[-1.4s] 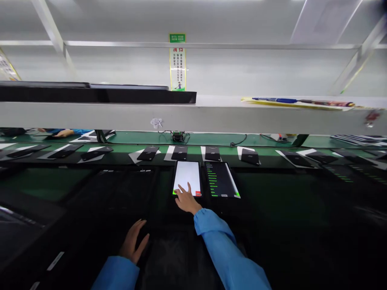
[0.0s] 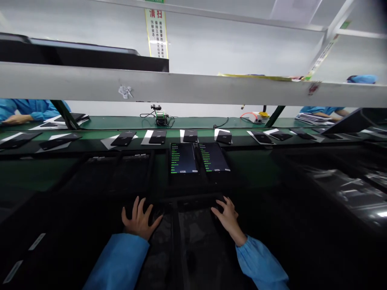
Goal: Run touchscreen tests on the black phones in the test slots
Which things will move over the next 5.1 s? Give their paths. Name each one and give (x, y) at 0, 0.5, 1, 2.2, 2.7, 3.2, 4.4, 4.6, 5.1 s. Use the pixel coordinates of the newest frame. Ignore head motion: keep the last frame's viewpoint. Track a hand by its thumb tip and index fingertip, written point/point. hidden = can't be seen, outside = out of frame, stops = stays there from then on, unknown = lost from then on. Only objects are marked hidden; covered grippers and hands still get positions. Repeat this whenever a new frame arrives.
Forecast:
black tablet: hidden (153, 238) (151, 222) (155, 245) (150, 244) (147, 246) stops
black tablet: (206, 250) (209, 232) (208, 221) (203, 238) stops
right hand: (214, 207)/(215, 201) (216, 209)/(217, 195) (216, 192)/(216, 182) (212, 203)/(210, 194) (218, 204)/(219, 196) (206, 251)/(206, 205) (201, 242)/(196, 219) (212, 235)/(207, 217) (231, 229)/(235, 212)

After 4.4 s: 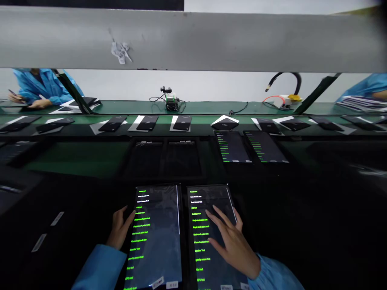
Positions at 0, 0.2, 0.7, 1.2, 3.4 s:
clear screen protective film: hidden hidden hidden (157, 228) (156, 209)
clear screen protective film: hidden hidden hidden (216, 224) (223, 177)
left hand: (133, 210)/(128, 206) (136, 211)/(129, 207) (133, 210)/(130, 207) (132, 212)/(129, 207) (127, 193)/(128, 187)
right hand: (212, 237)/(207, 214) (224, 233)/(220, 214) (246, 228)/(250, 210) (244, 226)/(246, 211) (257, 173)/(260, 175)

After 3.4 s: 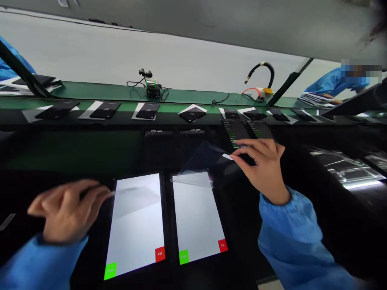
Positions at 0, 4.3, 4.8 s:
right hand: (232, 154)/(234, 156) (180, 152)/(182, 145) (149, 156)/(151, 146)

